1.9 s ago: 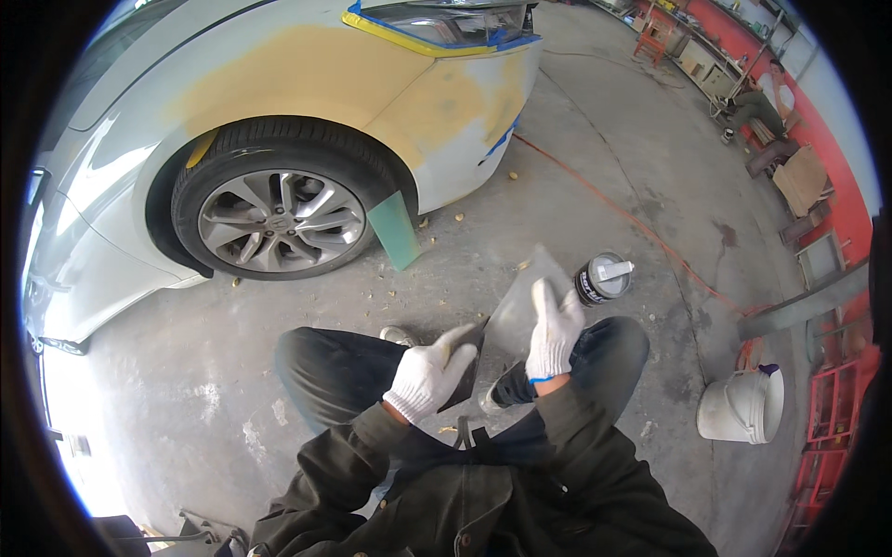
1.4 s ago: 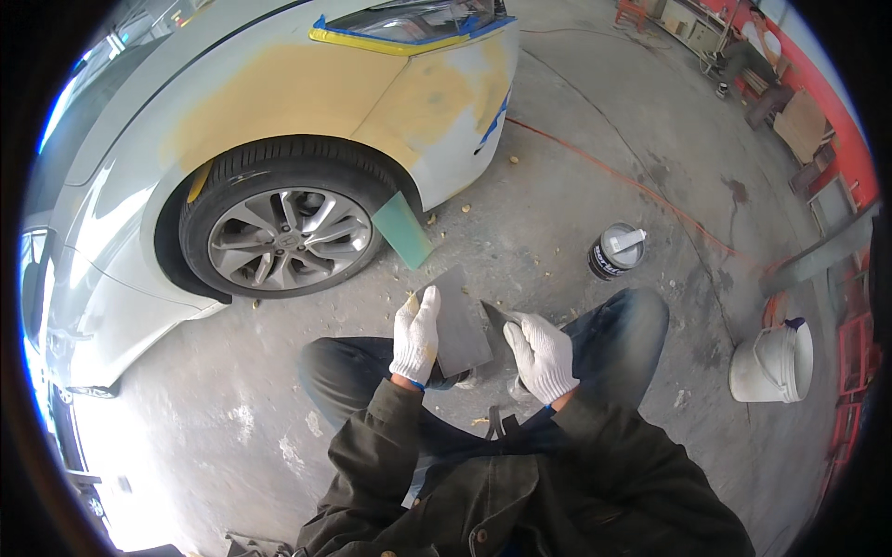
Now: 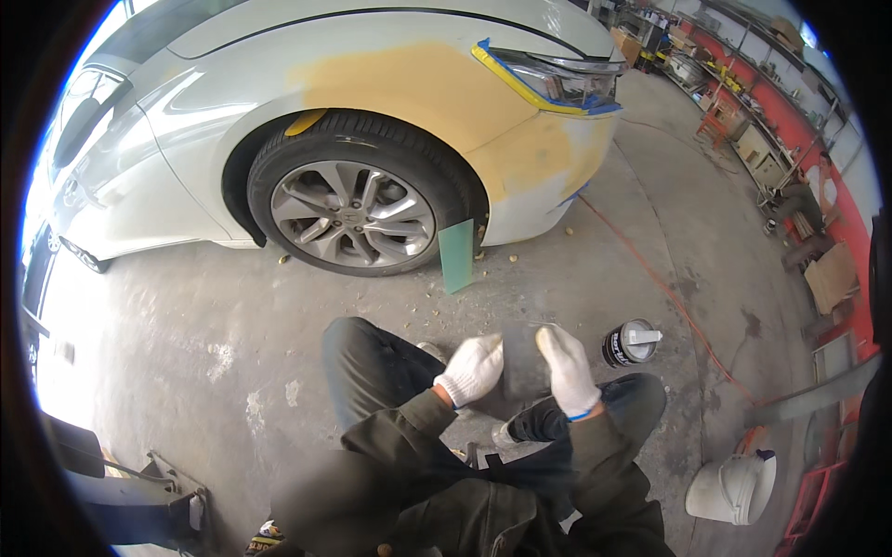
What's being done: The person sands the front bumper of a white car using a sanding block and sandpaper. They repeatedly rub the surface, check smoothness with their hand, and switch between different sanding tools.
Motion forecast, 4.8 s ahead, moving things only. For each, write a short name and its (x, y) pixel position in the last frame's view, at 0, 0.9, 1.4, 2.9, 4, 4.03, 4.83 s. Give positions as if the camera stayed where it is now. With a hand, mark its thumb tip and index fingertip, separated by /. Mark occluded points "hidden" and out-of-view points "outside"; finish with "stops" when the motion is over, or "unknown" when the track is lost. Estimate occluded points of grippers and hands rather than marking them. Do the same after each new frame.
flat metal putty spreader: (496, 386) (468, 314) (545, 441) (633, 310) (803, 214) (808, 219) (804, 154)
flat metal putty spreader: (527, 359) (454, 449) (537, 364) hidden (768, 227) (773, 233) (777, 184)
left hand: (505, 338)/(506, 344) (435, 281)/(456, 294) (569, 409)/(567, 409) (633, 293)/(636, 293) (796, 199)/(781, 198) (802, 206)/(787, 203) (804, 150)/(791, 148)
right hand: (548, 330)/(535, 338) (474, 416)/(474, 417) (546, 345)/(538, 349) (630, 326)/(608, 326) (769, 208)/(767, 227) (775, 214)/(772, 233) (770, 166)/(776, 180)

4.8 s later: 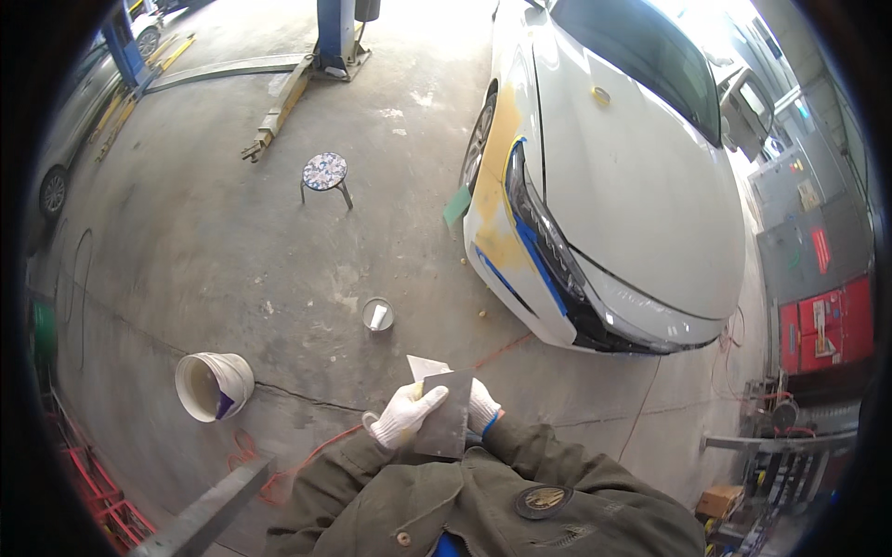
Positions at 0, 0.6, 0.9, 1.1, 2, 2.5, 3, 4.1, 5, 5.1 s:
flat metal putty spreader: (445, 412) (488, 375) (469, 347) (480, 350) (513, 304) (512, 304) (487, 362) (483, 496) (470, 521) (452, 506)
flat metal putty spreader: (428, 370) (487, 339) (462, 328) (469, 330) (495, 313) (491, 304) (468, 323) (489, 523) (447, 490) (457, 535)
left hand: (443, 390)/(454, 384) (480, 358)/(482, 353) (464, 335)/(472, 336) (473, 333)/(483, 336) (500, 294)/(507, 294) (501, 290)/(507, 294) (493, 341)/(496, 346) (485, 481)/(490, 478) (472, 506)/(475, 504) (447, 493)/(454, 492)
right hand: (450, 375)/(434, 378) (493, 334)/(483, 336) (469, 329)/(461, 334) (477, 327)/(468, 333) (506, 308)/(503, 316) (498, 300)/(492, 307) (483, 328)/(468, 331) (493, 495)/(476, 496) (466, 510)/(449, 506) (455, 517)/(441, 511)

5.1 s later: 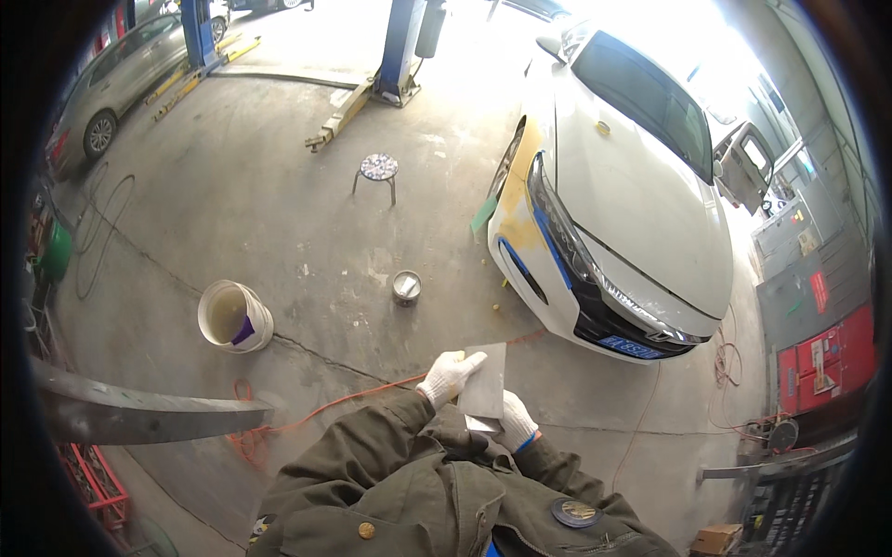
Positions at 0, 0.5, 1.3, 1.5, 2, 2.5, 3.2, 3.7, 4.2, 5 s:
flat metal putty spreader: (482, 380) (468, 420) (436, 239) (431, 218) (440, 154) (416, 171) (436, 189) (431, 189) (429, 193) (393, 206)
flat metal putty spreader: (482, 422) (472, 377) (434, 238) (438, 236) (442, 176) (431, 172) (451, 190) (447, 190) (444, 195) (402, 211)
left hand: (481, 358)/(485, 366) (480, 387)/(482, 397) (440, 221)/(445, 233) (429, 209)/(431, 212) (442, 147)/(445, 158) (419, 169)/(419, 175) (432, 187)/(435, 192) (428, 187)/(433, 194) (425, 191)/(428, 195) (393, 199)/(393, 209)
right hand: (483, 395)/(469, 394) (488, 387)/(471, 389) (439, 237)/(427, 244) (438, 217)/(429, 222) (451, 175)/(440, 179) (501, 156)/(504, 159) (523, 163)/(526, 147) (523, 184)/(518, 173) (527, 134)/(536, 121) (517, 154)/(530, 140)

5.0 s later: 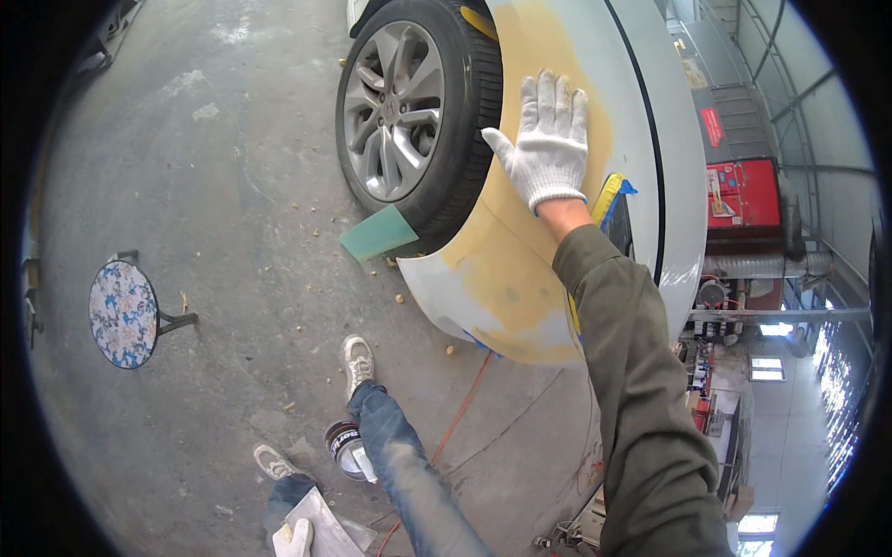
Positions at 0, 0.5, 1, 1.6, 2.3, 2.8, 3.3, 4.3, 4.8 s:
flat metal putty spreader: (321, 529) (322, 529) (346, 516) (328, 535) (319, 548) (310, 554) outside outside (805, 194)
flat metal putty spreader: (360, 536) (360, 533) (388, 513) (363, 535) (350, 545) (340, 547) outside (652, 366) (707, 413)
left hand: (301, 522)/(315, 519) (302, 520)/(317, 517) (325, 508)/(338, 505) (306, 529)/(313, 517) (295, 539)/(303, 530) (280, 540)/(292, 533) outside (765, 534)/(720, 529) (802, 164)/(794, 186)
right hand: (489, 128)/(531, 78) (497, 110)/(525, 55) (481, 58)/(509, 10) (488, 161)/(522, 102) (495, 257)/(503, 202) (496, 278)/(496, 224) (421, 514)/(397, 513) (692, 352)/(623, 345) (728, 390)/(686, 379)

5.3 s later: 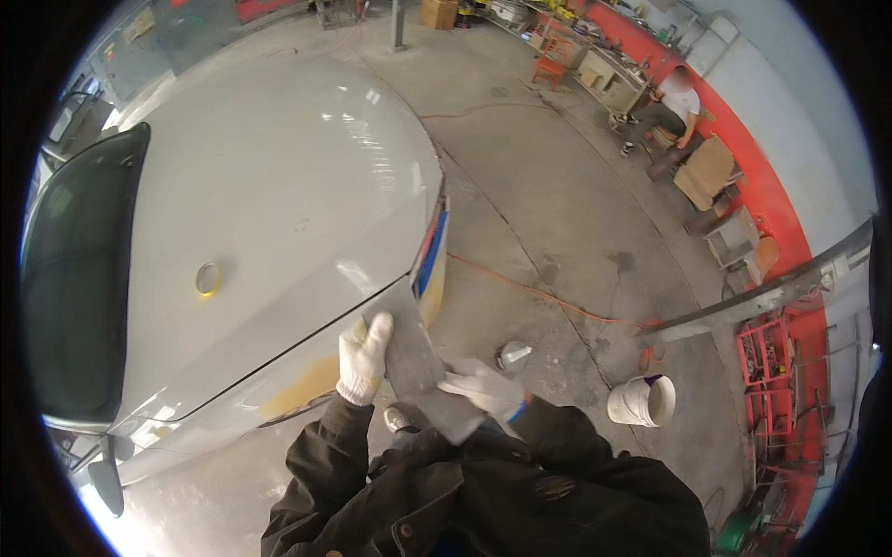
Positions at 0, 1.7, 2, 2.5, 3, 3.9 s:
flat metal putty spreader: (404, 341) (378, 373) (402, 408) (347, 384) (404, 388) (461, 406)
flat metal putty spreader: (452, 409) (433, 370) (372, 328) (418, 366) (395, 343) (394, 341)
left hand: (381, 316)/(394, 315) (343, 347)/(368, 367) (383, 387)/(397, 382) (315, 364)/(335, 357) (411, 360)/(409, 364) (462, 400)/(458, 378)
right hand: (443, 373)/(430, 371) (378, 367)/(370, 387) (383, 321)/(384, 336) (395, 354)/(392, 365) (386, 341)/(389, 345) (401, 333)/(406, 342)

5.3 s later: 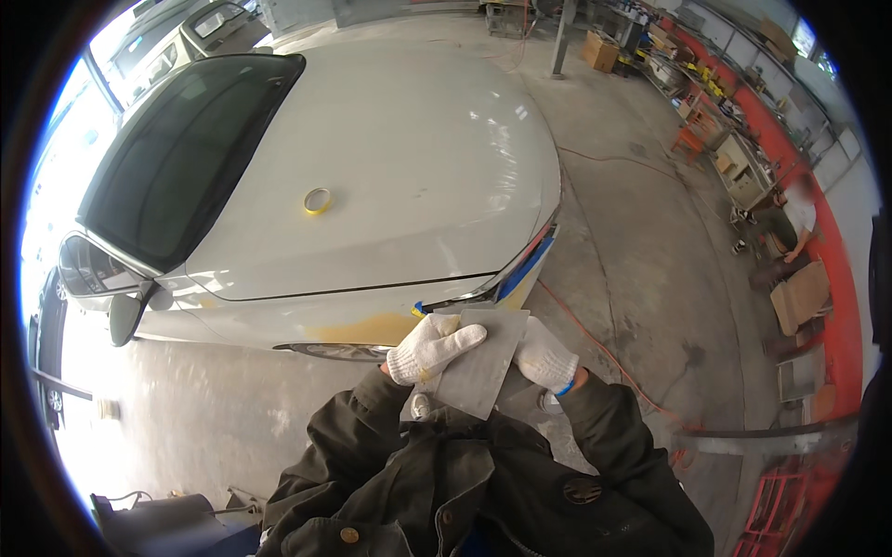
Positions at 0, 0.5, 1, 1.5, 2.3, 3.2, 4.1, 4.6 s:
flat metal putty spreader: (475, 362) (499, 377) (350, 328) (416, 349) (505, 343) (483, 358) (473, 377) (479, 351)
flat metal putty spreader: (513, 369) (500, 346) (489, 326) (476, 319) (532, 341) (522, 355) (508, 346) (543, 340)
left hand: (479, 329)/(482, 335) (469, 349)/(476, 358) (317, 310)/(339, 303) (400, 337)/(408, 329) (514, 367)/(506, 338) (497, 364)/(483, 351) (482, 372)/(493, 352) (479, 361)/(470, 354)
right hand: (488, 341)/(479, 328) (466, 354)/(451, 348) (497, 314)/(495, 323) (495, 307)/(499, 325) (524, 366)/(524, 361) (511, 367)/(513, 364) (513, 350)/(499, 344) (545, 333)/(537, 338)

